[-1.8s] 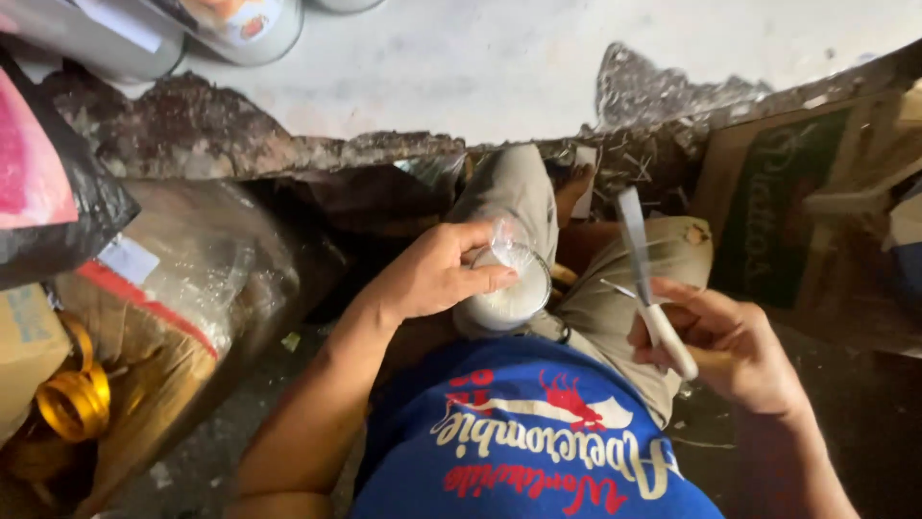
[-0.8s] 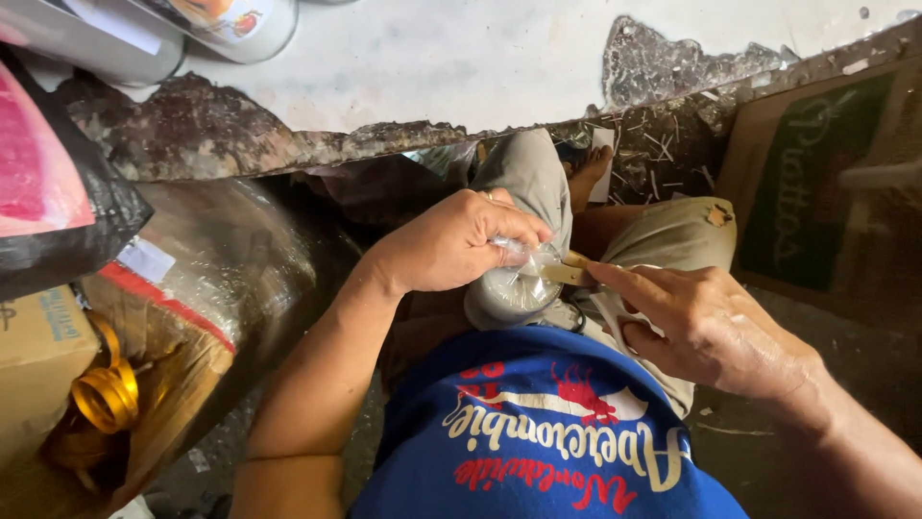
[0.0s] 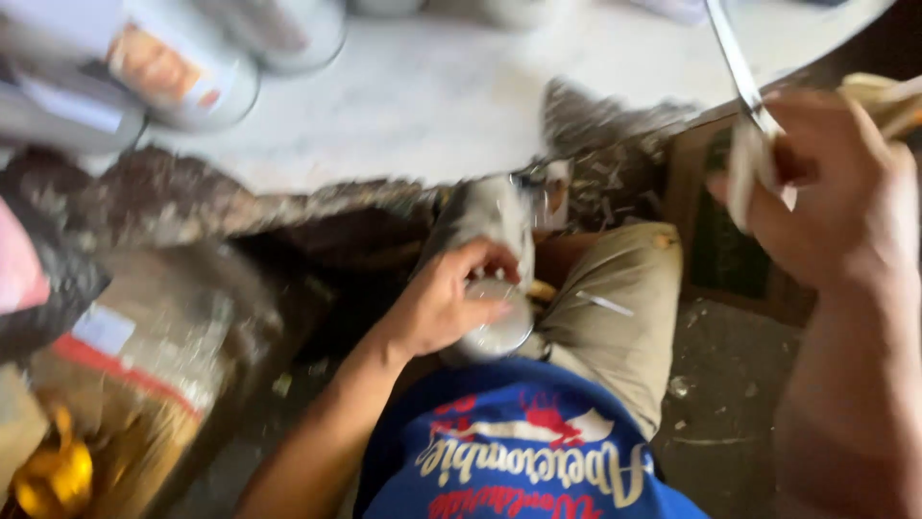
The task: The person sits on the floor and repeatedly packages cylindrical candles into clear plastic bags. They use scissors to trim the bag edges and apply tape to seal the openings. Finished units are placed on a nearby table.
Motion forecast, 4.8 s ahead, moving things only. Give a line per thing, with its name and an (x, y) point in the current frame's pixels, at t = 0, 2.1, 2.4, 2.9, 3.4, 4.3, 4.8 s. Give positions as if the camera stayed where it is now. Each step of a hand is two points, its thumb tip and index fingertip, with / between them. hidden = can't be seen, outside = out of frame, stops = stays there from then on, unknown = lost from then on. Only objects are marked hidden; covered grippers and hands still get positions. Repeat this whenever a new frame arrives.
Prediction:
white gold-rimmed candle in clear wrap: (494, 320) (486, 315) (491, 318) (503, 326) (509, 325) (513, 280) (504, 281)
white-handled scissors: (753, 115) (715, 79) stops
left hand: (506, 308)/(513, 273) (468, 344)/(498, 290) (492, 352)/(500, 293) (525, 366)/(507, 306) (528, 368)/(499, 272) (544, 332)/(467, 227) (525, 329)/(476, 219)

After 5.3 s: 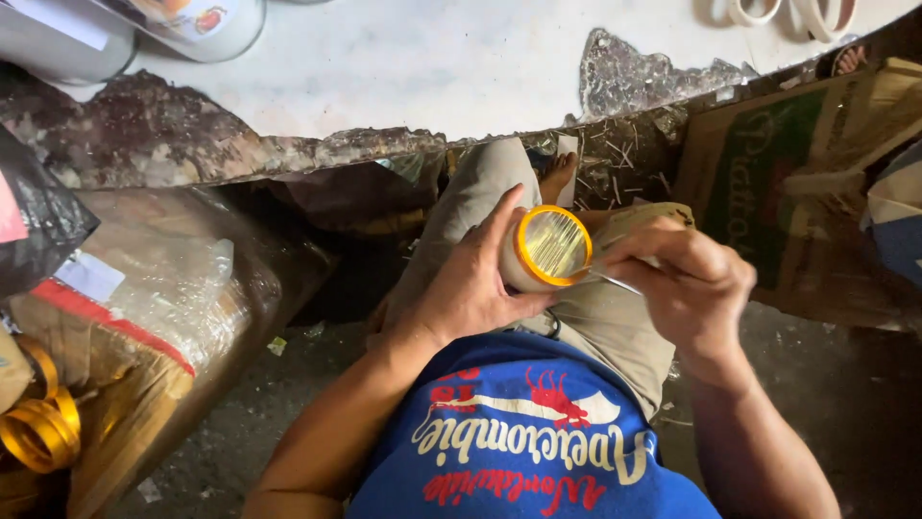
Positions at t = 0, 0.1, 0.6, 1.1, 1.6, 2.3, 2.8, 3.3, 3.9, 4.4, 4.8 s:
white gold-rimmed candle in clear wrap: (545, 249) (539, 247) (536, 257) (520, 251) (503, 237) (489, 259) (485, 288) (498, 268) (488, 287) (501, 280) (513, 265)
left hand: (555, 302)/(516, 186) (553, 302)/(514, 187) (547, 308)/(514, 197) (538, 301)/(496, 191) (515, 281)/(456, 184) (519, 268)/(477, 184) (523, 274)/(495, 188) (523, 276)/(499, 193) (530, 276)/(503, 192) (559, 276)/(512, 183) (566, 282)/(522, 187)
right hand: (615, 257)/(639, 256) (658, 247)/(680, 246) (645, 272)/(652, 264) (575, 264)/(574, 281) (547, 262)/(547, 279) (867, 70)/(834, 104) outside outside outside (564, 251)/(577, 215) (529, 246)/(549, 237)

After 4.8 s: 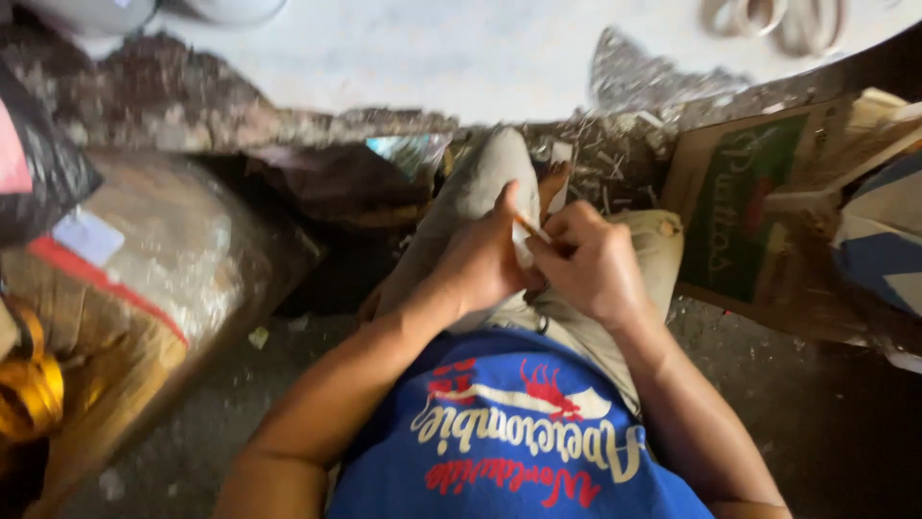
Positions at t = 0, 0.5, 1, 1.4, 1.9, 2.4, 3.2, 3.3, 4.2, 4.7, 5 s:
white gold-rimmed candle in clear wrap: (511, 259) (498, 277) (494, 274) (513, 272) (523, 296) (511, 290) (470, 263) (465, 262) (467, 270) (471, 278) (478, 277)
left hand: (563, 277)/(524, 185) (541, 270)/(507, 182) (535, 267)/(506, 179) (525, 313)/(533, 188) (505, 351)/(556, 229) (530, 337)/(542, 222) (496, 295)/(491, 217) (490, 293)/(484, 215) (493, 255)/(470, 182) (503, 260)/(484, 181) (506, 263)/(491, 184)
right hand: (528, 241)/(548, 234) (552, 274)/(568, 269) (541, 267)/(568, 257) (566, 246)/(578, 228) (567, 252)/(579, 218) (579, 221)/(578, 216) (517, 263)/(514, 281) (511, 265)/(510, 283) outside outside outside

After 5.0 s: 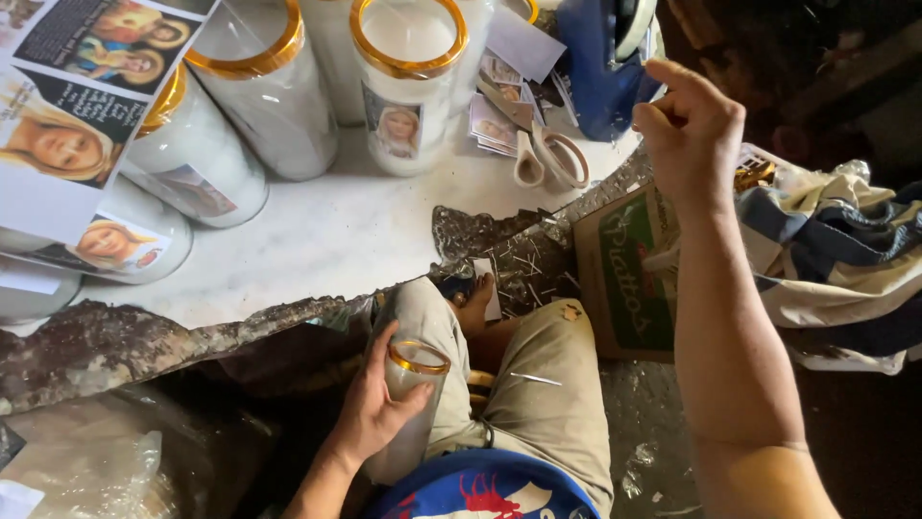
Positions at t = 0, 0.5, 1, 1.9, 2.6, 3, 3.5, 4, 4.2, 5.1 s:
white gold-rimmed candle in clear wrap: (406, 408) (410, 390) (420, 396) (412, 395) (402, 398) (410, 388) (398, 390) (393, 391) (397, 393) (403, 391)
white-handled scissors: (533, 134) (533, 134) (533, 134) (533, 134) (533, 134) (533, 134) (549, 180) (571, 241) (522, 352) (473, 351)
left hand: (427, 387)/(398, 322) (433, 374)/(402, 314) (459, 380)/(414, 316) (439, 369)/(401, 315) (439, 404)/(399, 331) (431, 397)/(410, 320) (418, 345)/(417, 332) (399, 353)/(407, 329) (406, 344)/(413, 336) (414, 333)/(411, 339)
right hand: (648, 110)/(655, 60) (655, 137)/(636, 90) (447, 358)/(437, 344) (462, 371)/(476, 352) (502, 315)/(505, 311) (501, 307)/(502, 305) unknown

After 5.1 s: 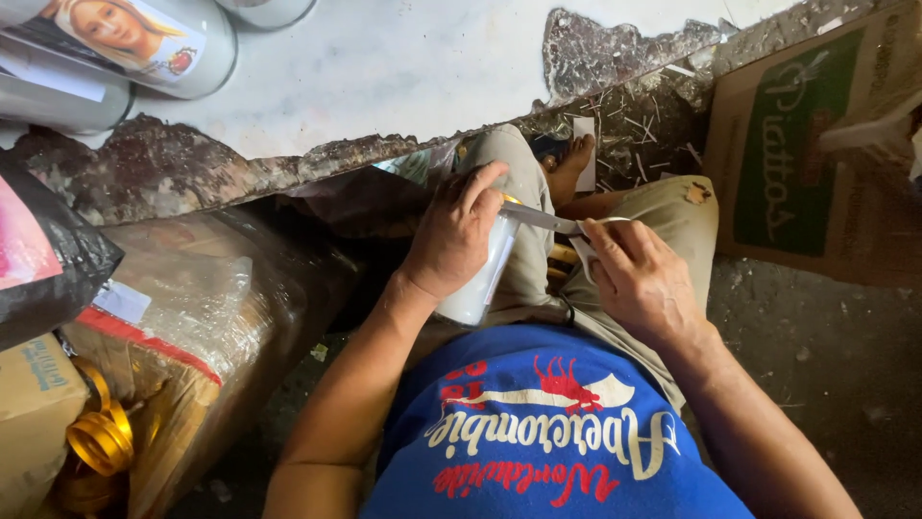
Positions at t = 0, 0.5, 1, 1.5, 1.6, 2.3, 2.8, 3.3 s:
white gold-rimmed candle in clear wrap: (480, 262) (480, 241) (469, 261) (467, 265) (466, 267) (463, 266) (467, 276) (342, 29)
white-handled scissors: (569, 229) (601, 214) (603, 220) (599, 232) (596, 235) (566, 252) (625, 235) (897, 69)
left hand: (499, 199)/(494, 205) (510, 268)/(464, 179) (486, 261)/(474, 193) (492, 234)/(482, 199) (492, 213)/(479, 196) (479, 191)/(483, 191) (492, 291)/(446, 204) (430, 132)/(211, 5)
right hand: (598, 257)/(585, 224) (616, 248)/(614, 212) (609, 254)/(610, 218) (604, 268)/(602, 235) (603, 272)/(601, 238) (590, 294)/(584, 253) (628, 264)/(628, 234) (839, 111)/(852, 95)

